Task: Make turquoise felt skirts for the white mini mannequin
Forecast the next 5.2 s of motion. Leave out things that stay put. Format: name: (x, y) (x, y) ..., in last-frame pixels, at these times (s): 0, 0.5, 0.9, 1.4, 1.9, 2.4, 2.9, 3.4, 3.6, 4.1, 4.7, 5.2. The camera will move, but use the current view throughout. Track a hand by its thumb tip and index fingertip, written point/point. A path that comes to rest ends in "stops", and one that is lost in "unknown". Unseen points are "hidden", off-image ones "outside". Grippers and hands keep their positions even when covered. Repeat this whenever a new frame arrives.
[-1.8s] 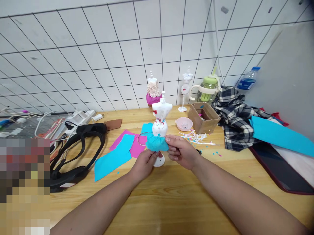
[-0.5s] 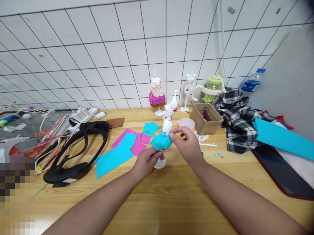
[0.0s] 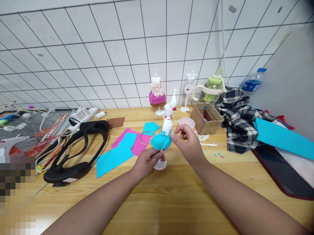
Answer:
white mini mannequin with turquoise skirt: (167, 127) (146, 123) (153, 125) (156, 125) (157, 125) (158, 125) (151, 123) (151, 122) (152, 121) (153, 121) (148, 120) (157, 122)
left hand: (162, 153)/(164, 160) (158, 148)/(161, 149) (160, 150)/(162, 153) (161, 151)/(162, 155) (161, 150)/(161, 154) (161, 151)/(163, 153) (160, 148)/(161, 146) (159, 149)/(160, 149) (159, 148)/(158, 146) (160, 148)/(159, 145) (156, 145)/(158, 141) (159, 149)/(162, 150)
right hand: (173, 134)/(176, 134) (161, 144)/(158, 142) (163, 145)/(167, 148) (165, 140)/(168, 147) (169, 138)/(169, 146) (165, 143)/(171, 149) (170, 144)/(173, 132) (161, 163)/(153, 152) (165, 155)/(160, 147) (164, 151)/(159, 140) (170, 148)/(162, 146) (159, 154)/(156, 138)

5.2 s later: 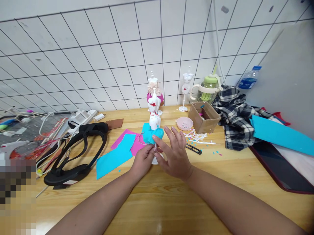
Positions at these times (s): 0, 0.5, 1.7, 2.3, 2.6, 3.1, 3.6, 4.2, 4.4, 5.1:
white mini mannequin with turquoise skirt: (155, 123) (148, 121) (150, 122) (159, 127) (160, 129) (159, 129) (153, 124) (164, 114) stops
left hand: (158, 148)/(160, 150) (154, 145)/(158, 145) (156, 146)/(157, 149) (159, 149)/(159, 153) (160, 150)/(161, 152) (160, 149)/(162, 150) (155, 144)/(157, 143) (168, 130)/(167, 136) (166, 133)/(166, 135) (144, 147)/(143, 148)
right hand: (157, 153)/(153, 138) (169, 156)/(166, 143) (161, 148)/(159, 146) (160, 146)/(157, 143) (158, 148)/(157, 146) (157, 150)/(155, 147) (174, 135)/(170, 137) (169, 142)/(165, 142) (166, 146)/(162, 146) (159, 153)/(157, 153)

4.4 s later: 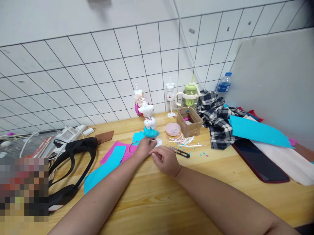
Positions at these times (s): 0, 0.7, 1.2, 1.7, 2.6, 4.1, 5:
thin white tape roll: (134, 148) (136, 153) (116, 143) (140, 157) (149, 168) (141, 161) (142, 158)
left hand: (156, 141)/(157, 143) (135, 158)/(134, 159) (121, 148)/(126, 148) (141, 166)/(146, 166) (148, 178)/(151, 181) (147, 174)/(149, 175) (144, 168)/(145, 169)
right hand: (153, 155)/(150, 156) (148, 162)/(146, 163) (152, 159)/(149, 160) (149, 170)/(146, 157) (153, 168)/(154, 161) (151, 170)/(152, 166) (157, 159)/(159, 160)

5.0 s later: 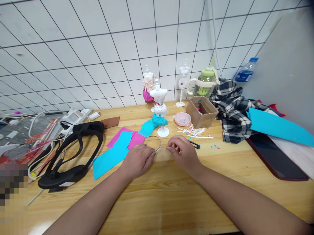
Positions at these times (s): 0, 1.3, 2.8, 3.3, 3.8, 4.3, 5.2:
thin white tape roll: (152, 145) (145, 135) stops
left hand: (153, 154)/(153, 156) (157, 157)/(155, 161) (158, 153)/(159, 155) (158, 154)/(161, 157) (158, 158)/(161, 161) (157, 158)/(162, 161) (158, 160)/(161, 164)
right hand: (168, 147)/(169, 148) (167, 151)/(167, 154) (162, 157)/(156, 155) (162, 156)/(159, 154) (163, 158)/(163, 159) stops

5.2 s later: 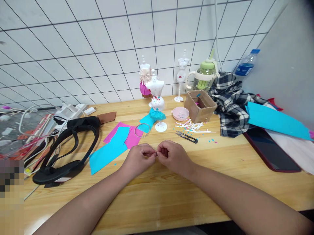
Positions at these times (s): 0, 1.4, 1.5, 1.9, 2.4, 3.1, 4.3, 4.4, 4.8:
short strip of double-sided tape: (156, 153) (155, 149) (155, 150) (157, 150) (161, 146) (155, 145) (154, 149) stops
left hand: (155, 155)/(158, 159) (154, 150)/(157, 153) (154, 150)/(157, 153) (155, 150)/(157, 155) (157, 151)/(159, 152) (153, 151)/(158, 154) (153, 148)/(154, 150) stops
right hand: (160, 154)/(160, 155) (158, 150)/(157, 150) (158, 151)/(158, 151) (159, 150)/(160, 150) (162, 144)/(162, 145) (158, 152)/(154, 150) (158, 149)/(152, 147) stops

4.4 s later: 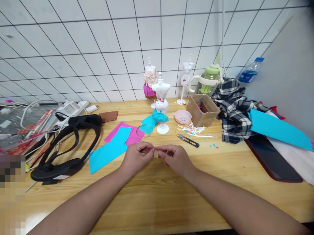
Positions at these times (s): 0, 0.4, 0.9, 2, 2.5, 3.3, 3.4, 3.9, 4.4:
short strip of double-sided tape: (155, 151) (156, 151) (160, 151) (158, 150) (162, 147) (157, 153) (157, 152) stops
right hand: (159, 153)/(154, 149) (159, 151)/(156, 150) (160, 149)/(158, 151) (160, 149)/(158, 151) (168, 141)/(167, 142) (189, 132)/(182, 125) (178, 139)/(172, 132) (161, 152)/(157, 149) (161, 147)/(160, 147)

